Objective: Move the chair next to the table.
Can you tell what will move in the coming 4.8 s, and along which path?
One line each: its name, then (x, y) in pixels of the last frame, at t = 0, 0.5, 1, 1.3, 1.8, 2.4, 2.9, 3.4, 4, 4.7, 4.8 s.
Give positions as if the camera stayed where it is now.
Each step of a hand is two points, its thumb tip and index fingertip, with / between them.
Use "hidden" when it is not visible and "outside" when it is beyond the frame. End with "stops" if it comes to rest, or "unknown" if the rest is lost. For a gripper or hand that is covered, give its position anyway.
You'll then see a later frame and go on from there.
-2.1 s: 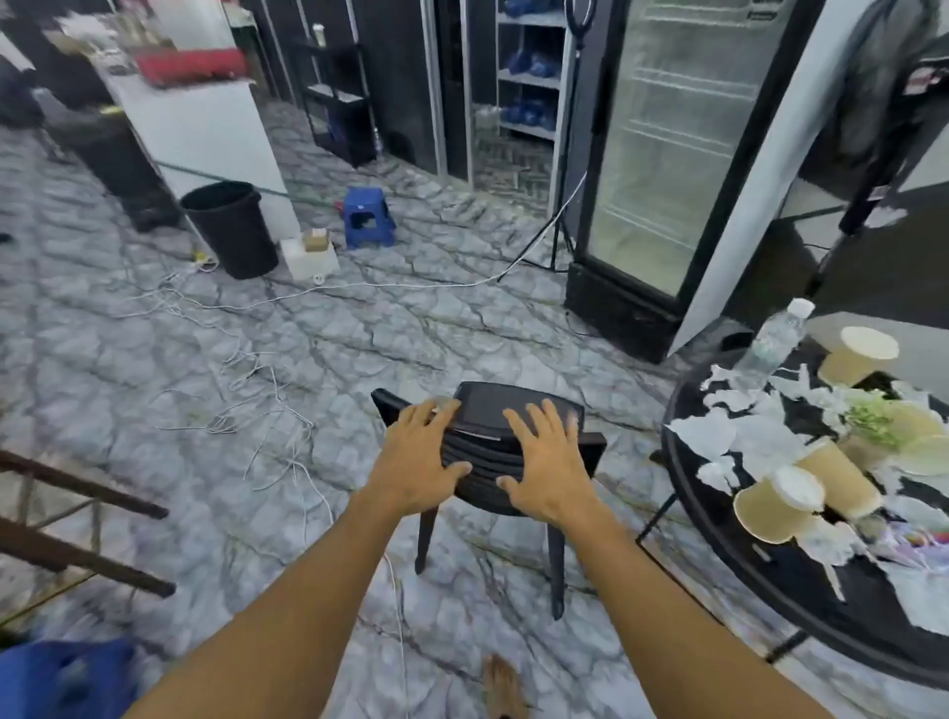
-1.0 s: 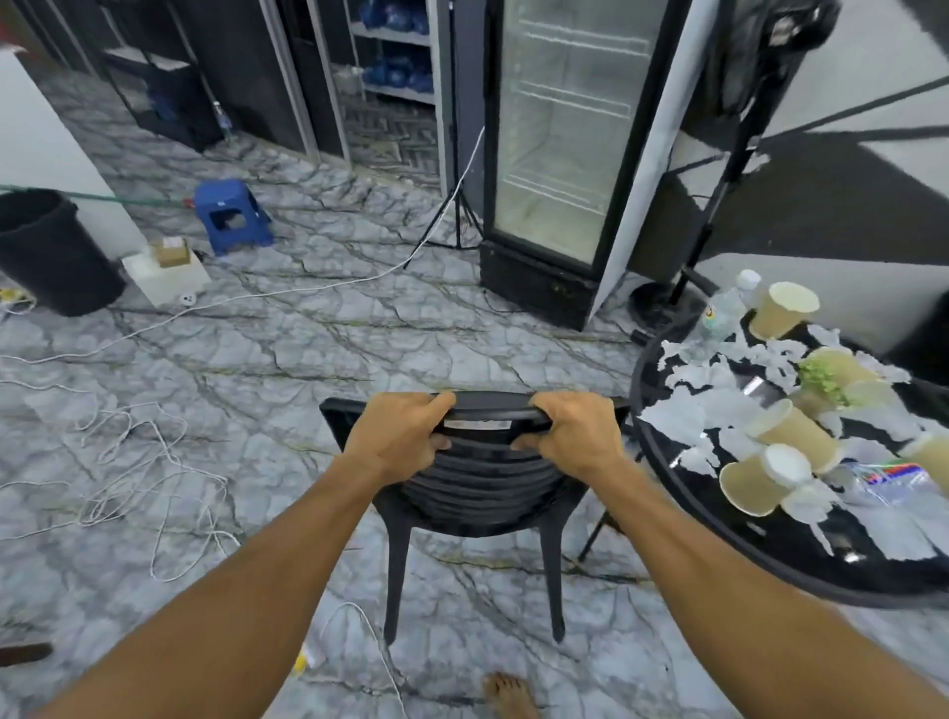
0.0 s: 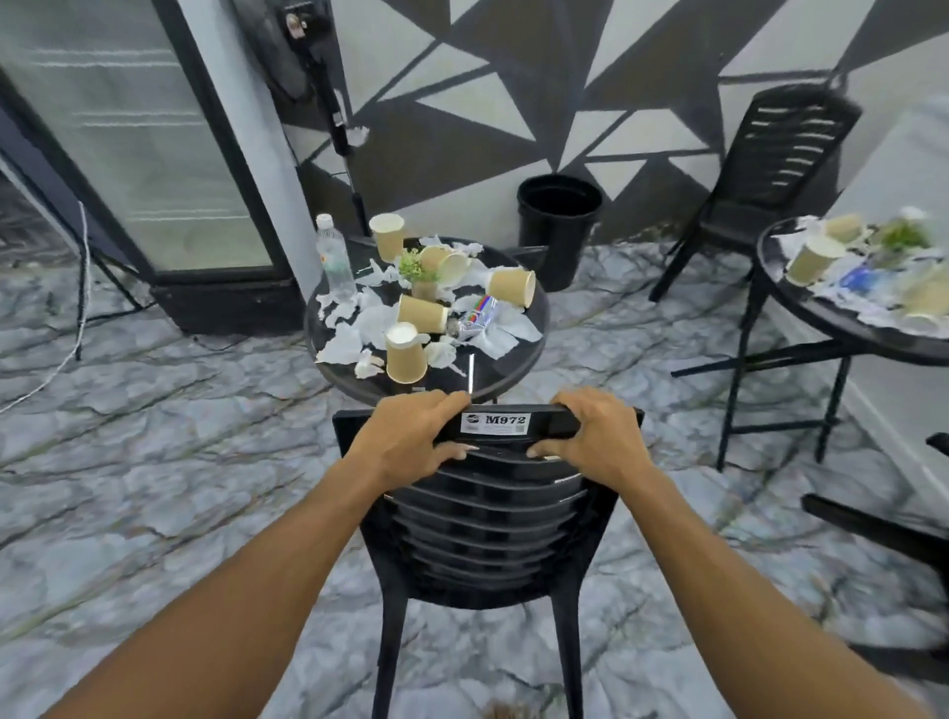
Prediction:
black plastic chair: (486, 526) (474, 507) (494, 487) (470, 477) (463, 501) (467, 544) (467, 538) (462, 544) (463, 543) (423, 534) (423, 534)
left hand: (465, 455)/(464, 399) (444, 430)/(431, 373) (468, 412)/(450, 373) (437, 394)/(422, 341) (427, 473)/(409, 446) (429, 624)/(432, 615) (435, 662)/(422, 637) (394, 647)/(397, 643) (459, 659)/(437, 659) (701, 668)/(684, 598) (747, 665)/(731, 599)
right hand: (527, 451)/(559, 423) (533, 420)/(573, 397) (552, 416)/(581, 377) (519, 379)/(539, 345) (520, 460)/(539, 427) (551, 611)/(578, 600) (554, 607)/(577, 598) (542, 615)/(569, 604) (542, 646)/(558, 615) (737, 677)/(742, 634) (792, 679)/(794, 641)

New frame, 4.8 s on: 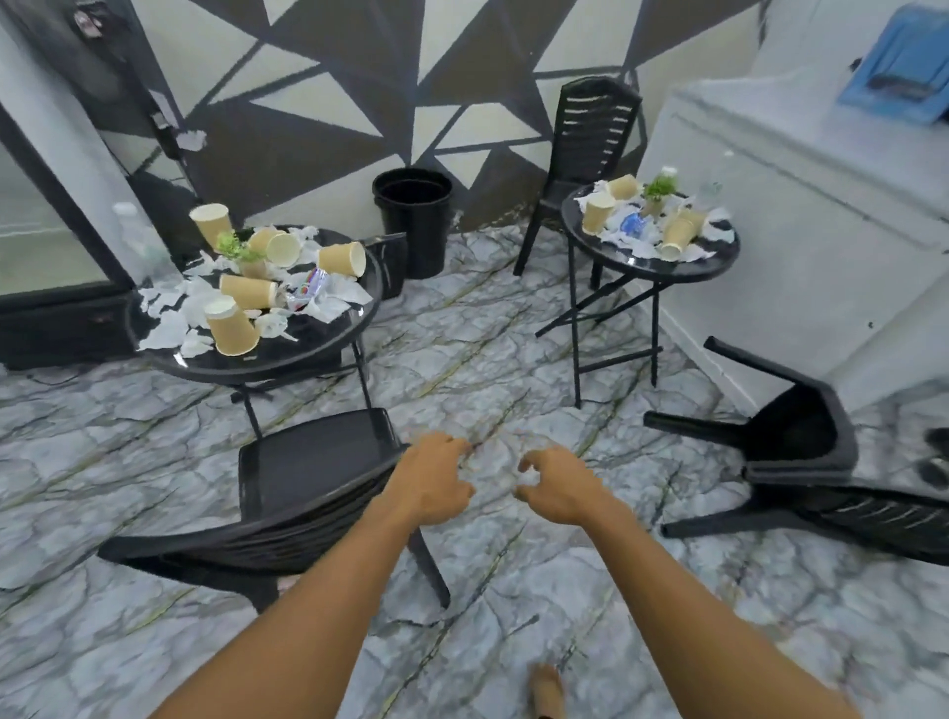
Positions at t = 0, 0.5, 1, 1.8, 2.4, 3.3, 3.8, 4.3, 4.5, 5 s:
black plastic chair: (389, 264) (389, 264) (389, 264) (389, 264) (389, 264) (389, 264) (317, 292) (297, 236) (285, 204) (271, 179)
left hand: (472, 484)/(470, 446) (591, 410)/(577, 390) (546, 311)/(538, 298) (467, 210)/(462, 208) (414, 175)/(411, 175) (386, 199)/(378, 200) (381, 241)/(382, 243) (337, 185)/(345, 188) (328, 155)/(311, 148) (321, 124)/(294, 130)
right hand: (510, 489)/(522, 469) (625, 410)/(627, 398) (576, 307)/(575, 300) (495, 206)/(494, 207) (436, 169)/(434, 169) (400, 198)/(395, 200) (401, 242)/(393, 241) (369, 188)/(356, 185) (349, 164)/(336, 163) (277, 124)/(276, 121)

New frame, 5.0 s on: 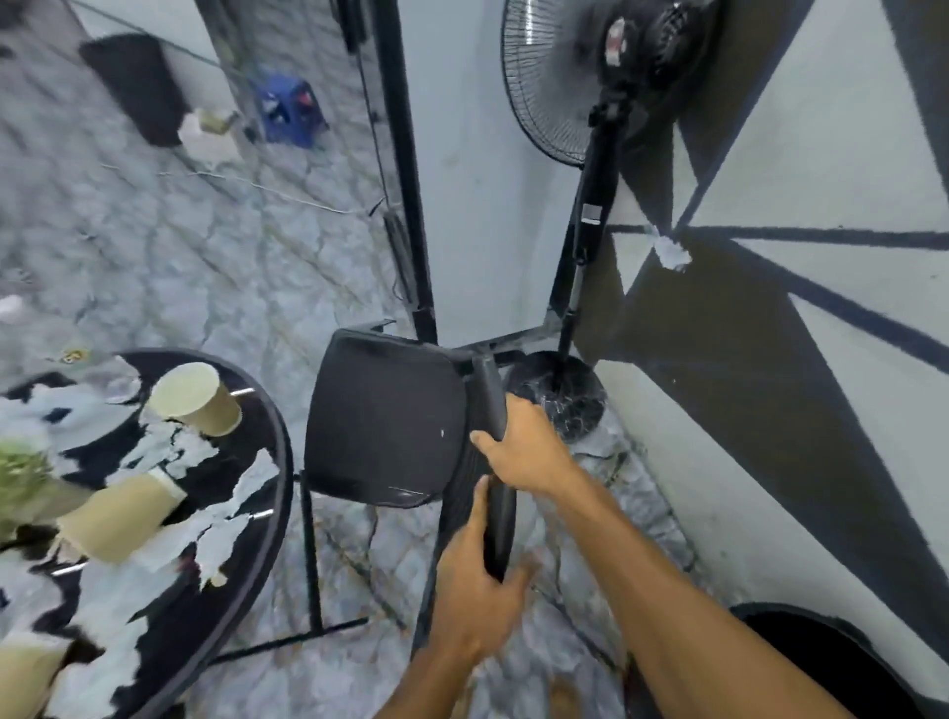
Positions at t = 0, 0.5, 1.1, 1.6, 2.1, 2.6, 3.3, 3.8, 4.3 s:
black plastic chair: (430, 437) (439, 398) (455, 374) (471, 351) (472, 352) (463, 366) (443, 346) (436, 373) (431, 370)
left hand: (547, 543)/(487, 471) (523, 465)/(477, 415) (515, 417)/(491, 389) (510, 393)/(495, 382) (495, 407)/(479, 409) (436, 362)/(417, 357) (389, 364)/(360, 367) (398, 394)/(366, 408) (405, 397)/(384, 416)
right hand: (472, 428)/(482, 422) (490, 387)/(477, 394) (536, 390)/(511, 339) (533, 313)/(533, 315) (538, 339)/(537, 331) (449, 307)/(441, 271) (413, 288)/(393, 255) (397, 317)/(362, 292) (394, 313)/(366, 282)

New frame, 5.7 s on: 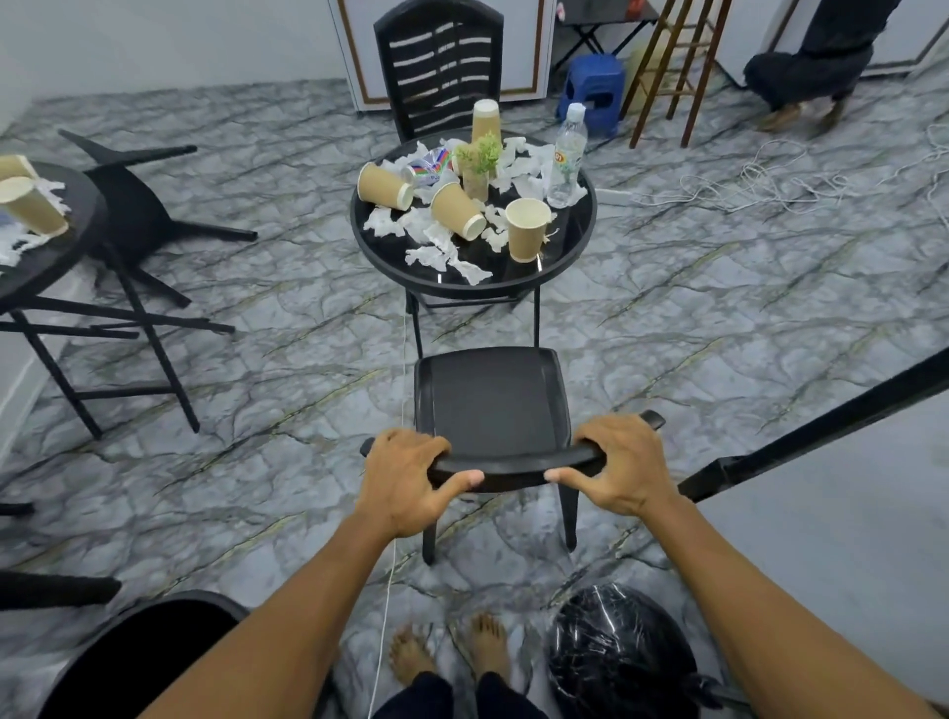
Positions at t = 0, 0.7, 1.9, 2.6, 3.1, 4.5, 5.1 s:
left hand: (477, 464)/(444, 469) (479, 461)/(458, 459) (408, 416)/(396, 399) (184, 357)/(176, 340) (179, 291)/(171, 278) (184, 95)/(181, 95) (187, 28)/(184, 30)
right hand: (547, 462)/(580, 453) (556, 460)/(575, 450) (451, 403)/(466, 403) (221, 330)/(240, 319) (214, 270)/(230, 264) (202, 86)/(214, 88) (213, 18)/(222, 23)

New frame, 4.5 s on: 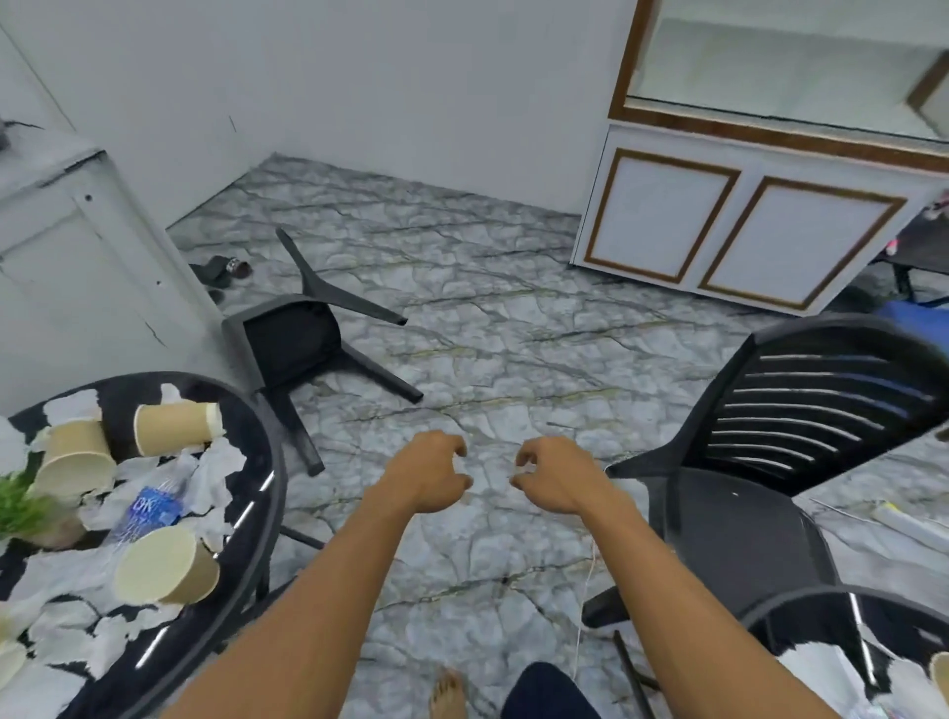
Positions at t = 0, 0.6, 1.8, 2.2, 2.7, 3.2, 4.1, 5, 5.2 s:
black plastic chair: (297, 338) (297, 338) (297, 338) (297, 338) (297, 338) (307, 332) (273, 285) (337, 313) (353, 330)
left hand: (472, 476)/(463, 449) (489, 288)/(479, 280) (391, 162)/(383, 166) (332, 150)/(325, 157) (286, 173)/(283, 180) (282, 232)/(278, 237) (239, 146)/(231, 138) (333, 166)/(336, 164) (351, 179)/(357, 177)
right hand: (510, 477)/(519, 460) (530, 286)/(535, 284) (411, 154)/(413, 159) (346, 140)/(346, 146) (296, 167)/(296, 174) (287, 222)/(282, 227) (252, 166)/(236, 170) (316, 160)/(297, 158) (310, 171)/(291, 172)

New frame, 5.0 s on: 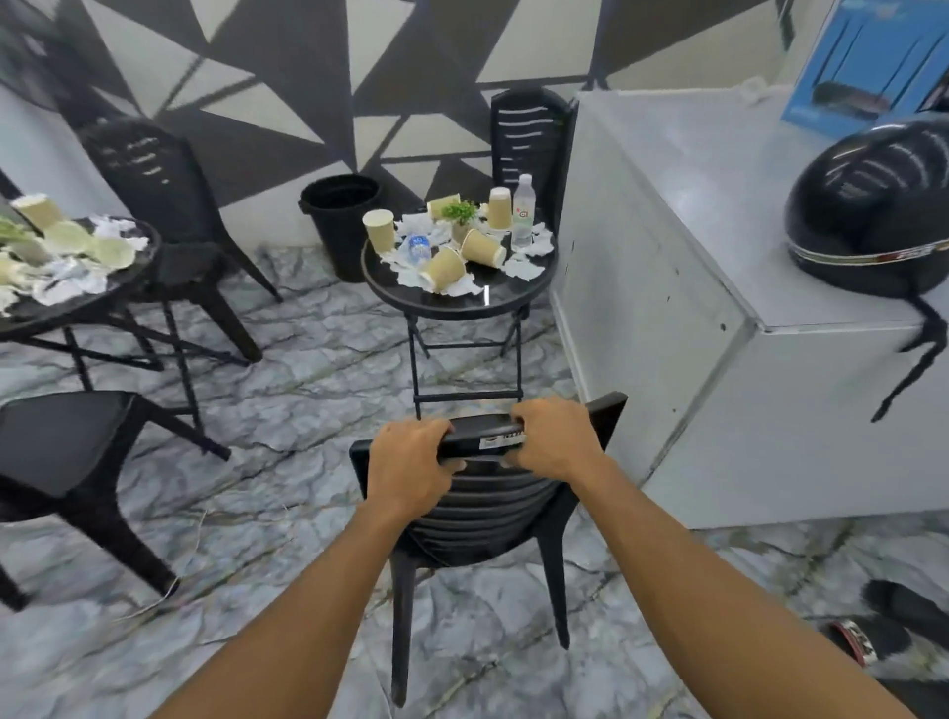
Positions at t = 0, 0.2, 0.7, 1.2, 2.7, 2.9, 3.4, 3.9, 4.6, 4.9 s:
black plastic chair: (482, 501) (452, 495) (435, 480) (441, 458) (476, 407) (473, 411) (482, 417) (478, 437) stops
left hand: (463, 464)/(446, 447) (415, 448)/(396, 437) (400, 417)/(384, 372) (404, 359)/(377, 334) (447, 321)/(448, 283) (440, 344)/(439, 314) (453, 361)/(451, 332) (471, 395)/(454, 411) (459, 395)/(438, 408) (462, 399)/(441, 417)
right hand: (498, 459)/(520, 434) (496, 441)/(513, 416) (455, 401)/(467, 375) (453, 351)/(476, 329) (508, 320)/(519, 284) (503, 342)/(514, 312) (513, 354)/(530, 332) (509, 398)/(530, 403) stops

